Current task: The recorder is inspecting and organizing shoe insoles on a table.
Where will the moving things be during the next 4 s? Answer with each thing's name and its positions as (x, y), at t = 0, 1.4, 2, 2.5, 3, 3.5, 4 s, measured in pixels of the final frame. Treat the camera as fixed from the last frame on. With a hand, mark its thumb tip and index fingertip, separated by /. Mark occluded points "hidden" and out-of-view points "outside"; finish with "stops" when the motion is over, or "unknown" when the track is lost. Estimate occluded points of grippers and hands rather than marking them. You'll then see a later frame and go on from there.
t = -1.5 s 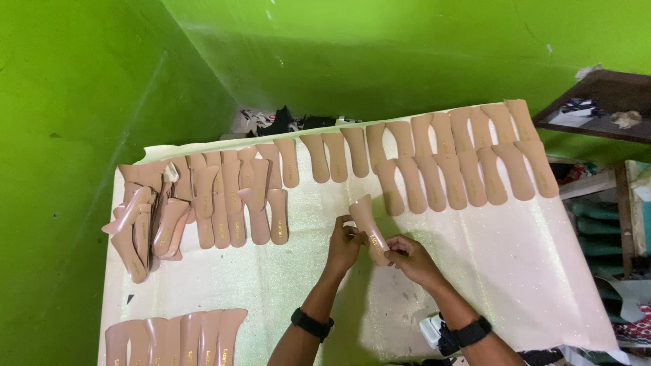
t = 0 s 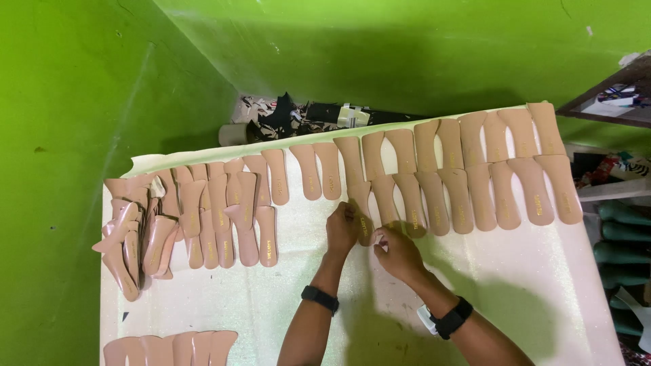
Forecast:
left hand: (357, 213)/(352, 210) (353, 221)/(350, 206) (357, 228)/(349, 207) (291, 294)/(291, 282) outside outside outside
right hand: (375, 248)/(376, 234) (379, 259)/(378, 235) (380, 266)/(380, 245) (427, 314)/(426, 294) (387, 358)/(383, 343) outside (169, 345)/(173, 332)

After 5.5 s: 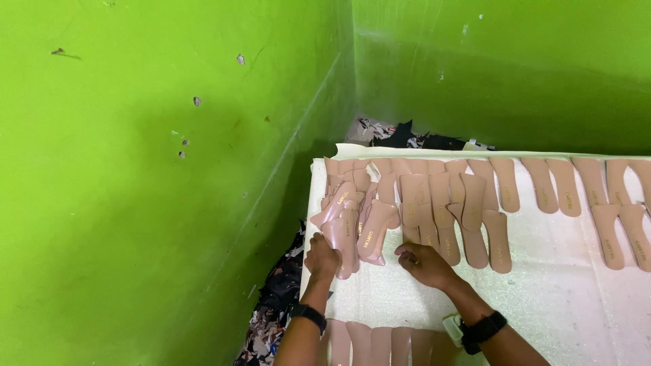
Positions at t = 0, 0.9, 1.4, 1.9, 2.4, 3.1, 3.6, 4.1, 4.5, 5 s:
tan insole with gold lettering: (339, 245) (353, 251) (407, 306) (546, 298) (626, 280) (593, 238) (589, 233) stops
left hand: (336, 253)/(321, 240) (351, 259)/(341, 260) (400, 306)/(391, 306) (531, 297)/(518, 294) (613, 276)/(601, 274) (566, 236)/(556, 235) (564, 232)/(553, 229) (569, 230)/(559, 228) (573, 228)/(564, 223) (569, 227)/(561, 223)
right hand: (401, 262)/(398, 255) (410, 280)/(407, 272) (437, 335)/(429, 320) (563, 343)/(558, 341) (637, 312)/(647, 324) (625, 272)/(623, 256) (612, 276)/(606, 265) (614, 274)/(607, 264) (616, 274)/(611, 265) (612, 280)/(604, 265)

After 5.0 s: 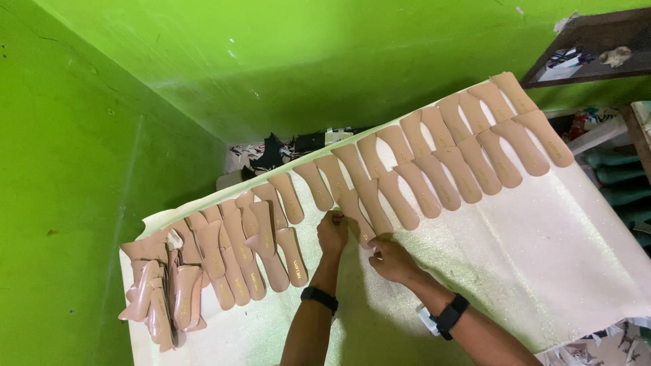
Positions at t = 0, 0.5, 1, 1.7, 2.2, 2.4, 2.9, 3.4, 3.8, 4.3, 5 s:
tan insole with gold lettering: hidden hidden (159, 315) (159, 315) (159, 315) (159, 315) (155, 314) (144, 323) (136, 355) (142, 351) (171, 352)
tan insole with gold lettering: hidden hidden hidden hidden hidden hidden hidden hidden (175, 337) (177, 331) (197, 339)
left hand: (344, 218)/(340, 215) (347, 225)/(338, 219) (257, 316)/(257, 304) outside outside outside outside outside outside outside (133, 361)/(161, 354)
right hand: (372, 258)/(370, 245) (374, 263)/(371, 249) (373, 278)/(370, 262) (297, 280)/(305, 260) (152, 300)/(150, 271) (155, 302)/(137, 268) (159, 300)/(148, 274) (163, 305)/(159, 294) (159, 341)/(166, 330) (164, 354)/(159, 344) (191, 357)/(187, 347)

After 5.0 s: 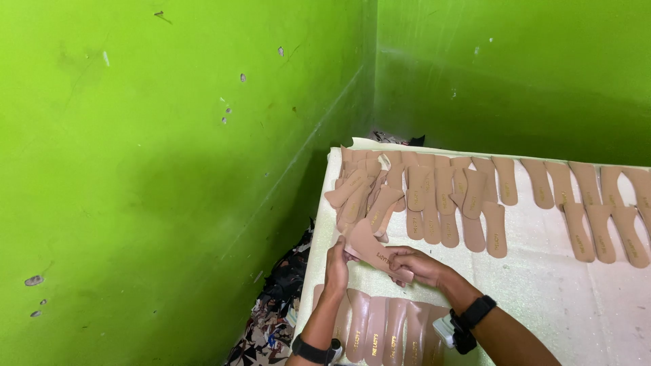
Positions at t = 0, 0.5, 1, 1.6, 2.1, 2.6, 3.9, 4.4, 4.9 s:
tan insole with gold lettering: (376, 251) (368, 248) (376, 251) (431, 260) (441, 291) (514, 310) (549, 249) (552, 235) (547, 234)
tan insole with gold lettering: (368, 258) (367, 260) (372, 275) (349, 244) stops
left hand: (340, 239)/(356, 249) (369, 254)/(368, 251) (375, 263)/(374, 255) (344, 233)/(322, 217) (405, 275)/(403, 266) (510, 286)/(506, 289) (543, 249)/(531, 234) (543, 238)/(539, 228) (542, 237)/(542, 228)
right hand: (392, 266)/(377, 257) (375, 254)/(369, 251) (376, 257)/(373, 247) (434, 256)/(430, 255) (443, 286)/(442, 283) (505, 309)/(502, 306) (563, 279)/(562, 278) (568, 264)/(565, 262) (563, 265)/(558, 266)

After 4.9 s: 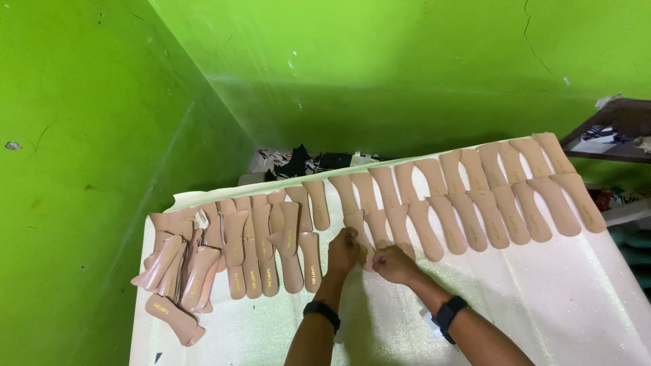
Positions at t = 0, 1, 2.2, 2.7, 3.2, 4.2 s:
tan insole with gold lettering: (290, 229) (290, 229) (290, 229) (290, 229) (290, 226) (314, 282)
left hand: (355, 243)/(354, 234) (356, 248)/(353, 239) (346, 252)/(341, 243) (273, 276)/(276, 268) (252, 275)/(255, 269) (314, 279)/(313, 279)
right hand: (376, 265)/(376, 265) (373, 271)/(371, 272) (376, 272)/(376, 274) (313, 241)/(314, 243) (301, 227)/(305, 234) (328, 286)/(329, 289)

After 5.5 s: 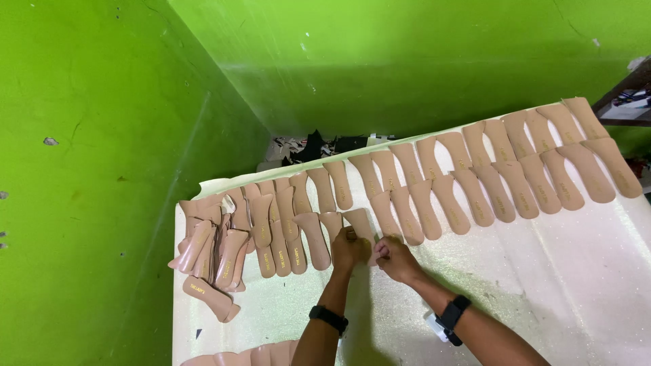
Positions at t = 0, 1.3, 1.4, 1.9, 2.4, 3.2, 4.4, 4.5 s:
tan insole with gold lettering: (363, 236) (362, 230) (363, 230) (367, 226) (373, 221) (373, 223) (366, 224) (366, 224)
left hand: (362, 238)/(353, 229) (362, 237)/(360, 231) (362, 237)/(360, 229) (364, 233)/(363, 228) (369, 231)/(367, 224) (375, 236)/(370, 227) (277, 276)/(277, 267) (252, 290)/(251, 281)
right hand: (379, 260)/(378, 252) (375, 261)/(375, 254) (374, 260)/(375, 255) (375, 259)/(376, 254) (385, 255)/(386, 245) (380, 257)/(382, 251) (332, 263)/(331, 254) (307, 266)/(308, 256)

